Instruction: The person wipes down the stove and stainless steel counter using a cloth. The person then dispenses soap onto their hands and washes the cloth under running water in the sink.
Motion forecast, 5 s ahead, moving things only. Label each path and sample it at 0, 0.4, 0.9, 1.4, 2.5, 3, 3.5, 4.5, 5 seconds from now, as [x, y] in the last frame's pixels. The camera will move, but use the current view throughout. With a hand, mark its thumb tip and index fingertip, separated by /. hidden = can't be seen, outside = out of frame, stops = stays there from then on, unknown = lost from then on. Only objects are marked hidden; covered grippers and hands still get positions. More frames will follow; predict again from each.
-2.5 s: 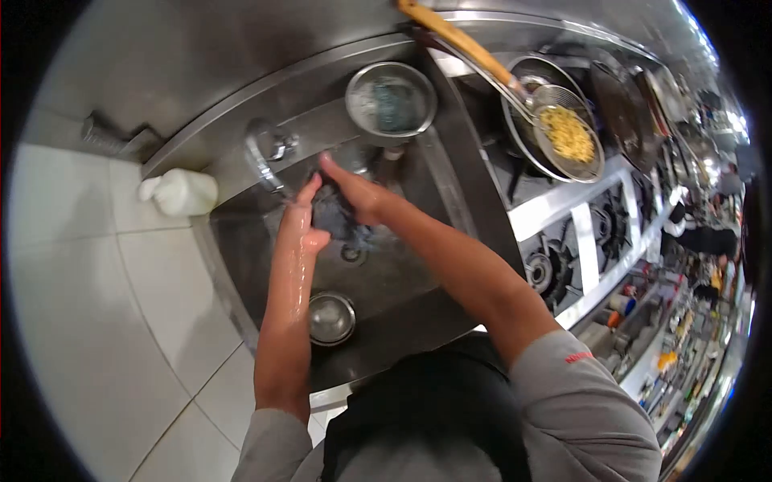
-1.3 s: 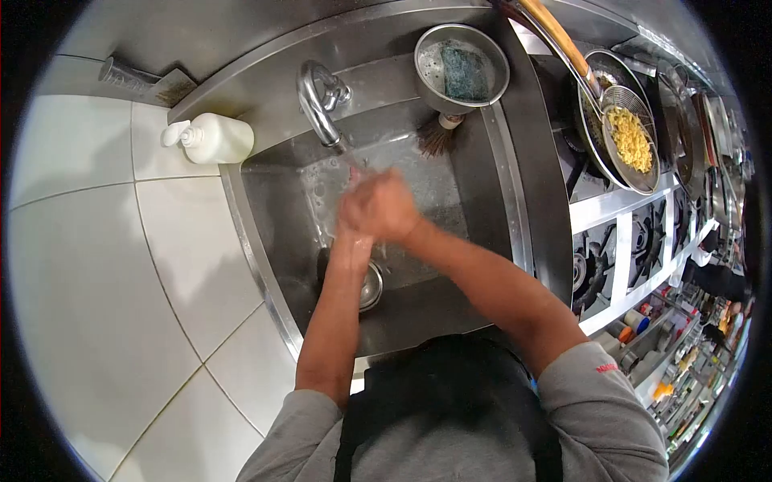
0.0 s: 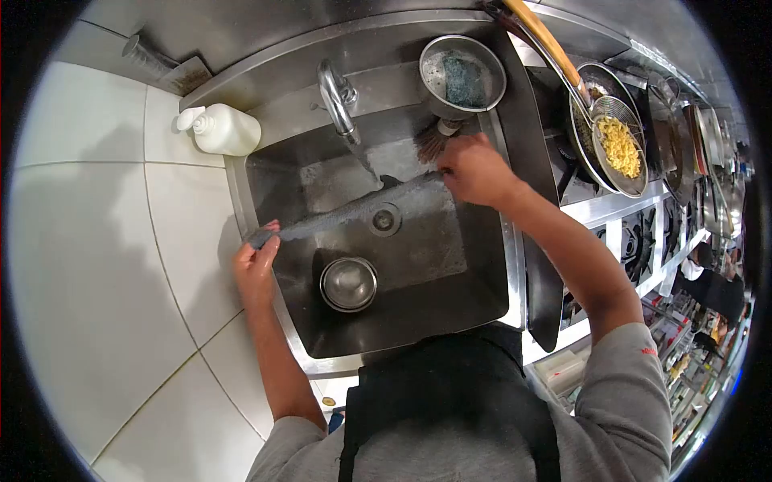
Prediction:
dark gray cloth: [350, 210] [367, 189] [346, 162] [357, 164] [362, 179] [369, 169] [378, 220] [386, 189] [392, 193]
left hand: [272, 237]/[272, 226] [325, 173]/[349, 155] [351, 165]/[369, 162] [322, 133]/[343, 129] [359, 165]/[372, 163] [369, 176]/[377, 165] [317, 236]/[314, 254] [298, 249]/[305, 228] [348, 160]/[368, 147]
right hand: [448, 175]/[443, 165] [332, 214]/[343, 207] [343, 183]/[355, 183] [380, 202]/[385, 194] [351, 186]/[362, 187] [348, 203]/[354, 202] [422, 190]/[419, 170] [445, 126]/[431, 99] [350, 182]/[357, 173]

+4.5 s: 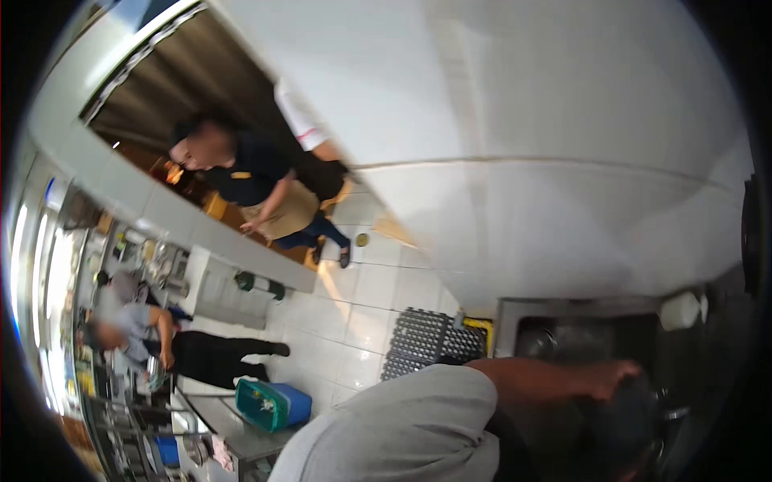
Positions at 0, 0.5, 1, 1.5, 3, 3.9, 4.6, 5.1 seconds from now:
dark gray cloth: [627, 422] [616, 421] [607, 420] [620, 414] [638, 397] [608, 412] [633, 411] [641, 408]
left hand: [636, 373]/[640, 378] [641, 398]/[640, 408] [634, 396]/[625, 408] [640, 416]/[631, 418] [635, 397]/[630, 405] [630, 415]/[624, 414] [649, 365]/[653, 362] [650, 394]/[645, 409]
right hand: [633, 453]/[644, 446] [635, 399]/[634, 402] [637, 411]/[629, 416] [599, 419]/[603, 417] [637, 409]/[632, 411] [616, 412]/[611, 406] [615, 459]/[622, 455] [642, 398]/[643, 406]

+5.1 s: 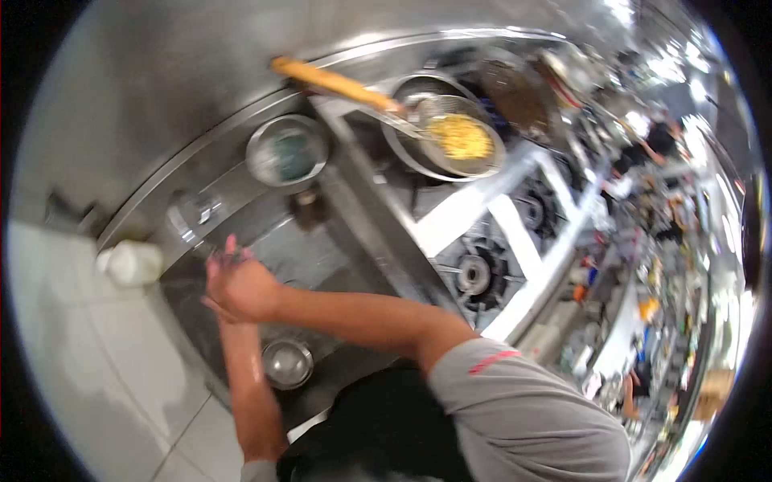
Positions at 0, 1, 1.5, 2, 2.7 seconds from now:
dark gray cloth: [232, 259] [261, 257] [251, 289] [279, 275] [259, 262]
left hand: [213, 256]/[231, 240] [228, 265]/[242, 259] [233, 296]/[240, 280] [280, 281]/[265, 263] [261, 279]/[257, 268]
right hand: [220, 288]/[227, 261] [250, 288]/[251, 269] [245, 277]/[241, 262] [268, 266]/[272, 261] [267, 260]/[263, 254]

